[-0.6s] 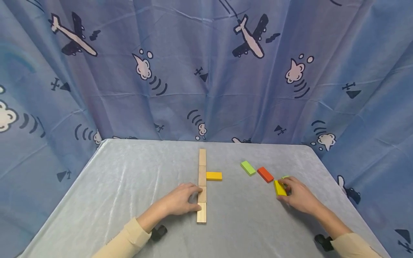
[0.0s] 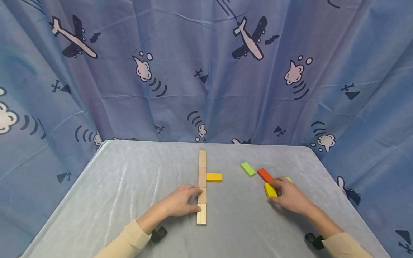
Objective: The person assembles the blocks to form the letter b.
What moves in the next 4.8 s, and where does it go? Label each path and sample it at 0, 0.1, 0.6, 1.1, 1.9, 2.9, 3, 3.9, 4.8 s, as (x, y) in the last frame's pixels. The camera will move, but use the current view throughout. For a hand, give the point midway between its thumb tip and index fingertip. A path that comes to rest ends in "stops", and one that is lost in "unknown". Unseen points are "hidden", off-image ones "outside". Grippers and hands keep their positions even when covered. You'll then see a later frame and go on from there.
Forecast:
yellow block: (270, 191) (268, 189) (249, 185) (235, 182) (230, 182) stops
right hand: (274, 191) (271, 190) (254, 184) (239, 181) (235, 183) (252, 181) (255, 180) (267, 171) (266, 177)

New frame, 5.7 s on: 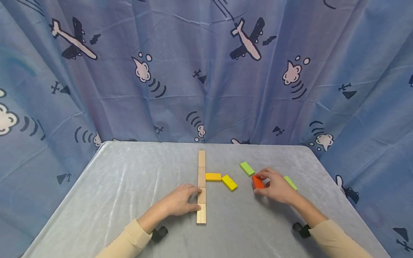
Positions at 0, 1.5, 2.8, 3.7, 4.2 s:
red block: (258, 183) (239, 198) stops
right hand: (260, 183) (242, 199) (268, 182) (286, 177) (289, 182)

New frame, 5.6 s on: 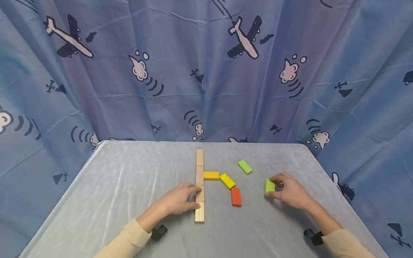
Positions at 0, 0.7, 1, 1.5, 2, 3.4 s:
light green block: (270, 187) (255, 192) (249, 197) (241, 204) (234, 211) (230, 213)
right hand: (273, 187) (259, 192) (253, 197) (243, 204) (236, 212) (241, 208)

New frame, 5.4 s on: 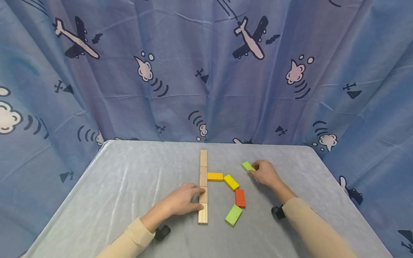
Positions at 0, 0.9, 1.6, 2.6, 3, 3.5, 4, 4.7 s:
light green block: (248, 167) (243, 174) (230, 185) (217, 213) (217, 214) (217, 214) (216, 216) (217, 217)
right hand: (257, 169) (251, 174) (238, 186) (225, 211) (225, 214) (225, 215) (223, 217) (224, 219)

